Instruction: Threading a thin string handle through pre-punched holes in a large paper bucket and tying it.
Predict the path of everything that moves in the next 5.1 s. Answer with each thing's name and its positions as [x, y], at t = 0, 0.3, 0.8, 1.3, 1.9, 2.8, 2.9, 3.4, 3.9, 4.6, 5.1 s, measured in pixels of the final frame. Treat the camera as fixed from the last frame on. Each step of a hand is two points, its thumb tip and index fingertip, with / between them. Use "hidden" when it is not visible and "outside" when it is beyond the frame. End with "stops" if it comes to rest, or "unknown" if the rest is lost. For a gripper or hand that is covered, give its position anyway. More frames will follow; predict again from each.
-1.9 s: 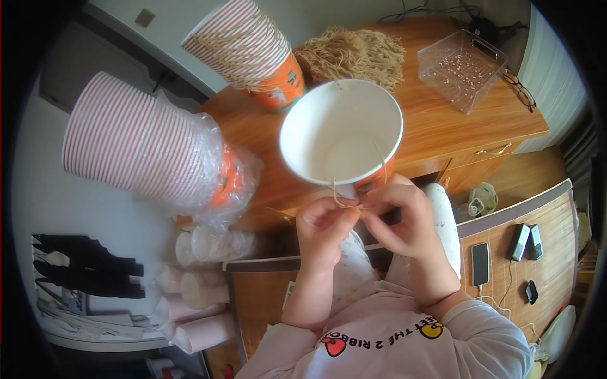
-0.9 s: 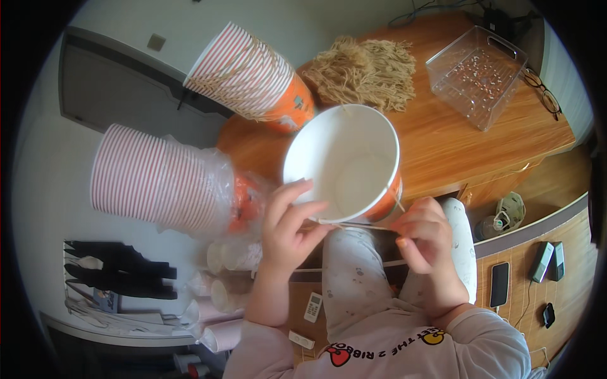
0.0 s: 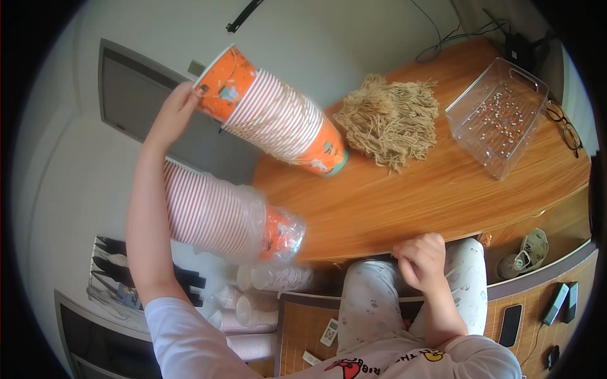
orange paper bucket: [228, 83] [238, 90] [239, 97] stops
orange paper bucket: hidden hidden hidden hidden hidden hidden hidden hidden hidden [158, 190] [139, 181]
left hand: [200, 91]/[200, 91] [224, 91]/[226, 92] [242, 80]/[245, 87] [248, 94]/[248, 86] [254, 67]/[258, 71] [271, 64]/[263, 69] [273, 64]/[264, 69] [266, 107]/[256, 81] [308, 208]/[319, 170] [147, 206]/[152, 201] [136, 200]/[130, 192]
right hand: [401, 254]/[399, 250] [403, 253]/[401, 251] [405, 253]/[404, 252] [405, 254]/[405, 252] [408, 254]/[411, 253] [410, 255]/[412, 253] [409, 256]/[411, 255] [407, 255]/[409, 255] [411, 253]/[413, 253] [416, 250]/[419, 250] [419, 247]/[419, 248]

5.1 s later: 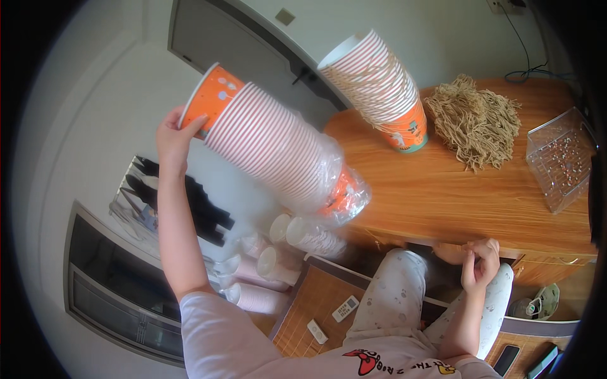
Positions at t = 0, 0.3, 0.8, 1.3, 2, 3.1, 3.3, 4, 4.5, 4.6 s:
orange paper bucket: [212, 100] [144, 83] [422, 227] [405, 238] [390, 208] [413, 207] stops
left hand: [204, 117]/[198, 109] [153, 120]/[143, 119] [367, 272]/[363, 270] [353, 301]/[329, 259] [380, 254]/[345, 212] [411, 251]/[374, 198] [414, 252]/[377, 198] [396, 264]/[358, 217] [426, 315]/[439, 300] [427, 312]/[439, 303]
right hand: [471, 248]/[472, 248] [469, 250]/[471, 250] [435, 329]/[500, 226] [421, 305]/[462, 227] [443, 249]/[460, 236] [489, 125]/[488, 123] [491, 127]/[489, 125] [509, 357]/[514, 346] [420, 324]/[425, 324] [418, 326]/[423, 324]

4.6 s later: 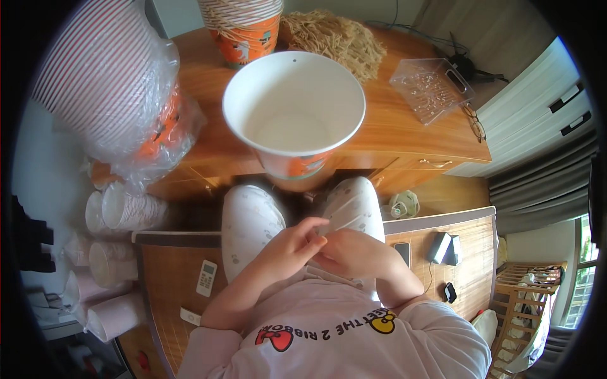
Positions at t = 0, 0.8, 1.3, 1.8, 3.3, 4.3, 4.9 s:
thin tan string: hidden [312, 228] [310, 227] [319, 215] [308, 162] [303, 152] [286, 163]
left hand: [326, 238]/[325, 226] [298, 226]/[298, 243] [297, 226]/[297, 241] [312, 222]/[307, 228] [302, 184]/[294, 193] [291, 185]/[284, 175] [304, 175]/[283, 167]
right hand: [320, 258]/[321, 254] [328, 229]/[337, 206] [319, 229]/[332, 208] [318, 206]/[329, 190] [329, 179]/[334, 159] [315, 149]/[311, 133] [287, 175]/[294, 147]

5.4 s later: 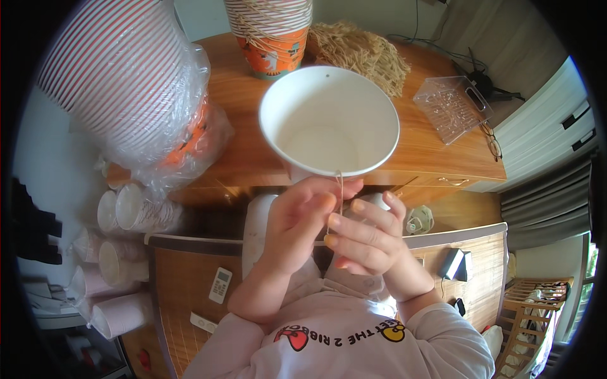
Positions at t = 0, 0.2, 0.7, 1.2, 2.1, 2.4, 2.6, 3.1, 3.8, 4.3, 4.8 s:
thin tan string: [340, 197] [342, 197] [335, 196] [336, 203] [330, 197] [333, 200] [334, 199] [328, 199] [327, 194] [326, 191] [324, 185]
left hand: [321, 197]/[343, 193] [337, 196]/[345, 191] [337, 215]/[341, 208] [345, 224]/[349, 208] [329, 212]/[341, 194] [326, 211]/[343, 196] [328, 219]/[342, 212] [324, 217]/[328, 206] [316, 210]/[312, 200] [314, 204]/[311, 193] [317, 211]/[315, 205]
right hand: [338, 260]/[329, 233] [337, 241]/[341, 230] [348, 221]/[355, 206] [343, 271]/[345, 269] [338, 222]/[347, 217] [340, 227]/[347, 219] [338, 230]/[349, 224] [339, 234]/[340, 229] [328, 209]/[329, 198] [325, 207]/[342, 194] [321, 206]/[345, 180]

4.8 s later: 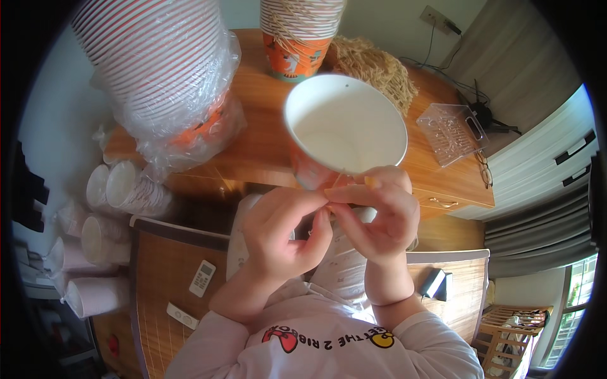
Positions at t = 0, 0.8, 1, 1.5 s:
right hand: [327, 204]/[359, 180] [332, 206]/[354, 187] [331, 206]/[349, 186] [340, 199]/[353, 188]

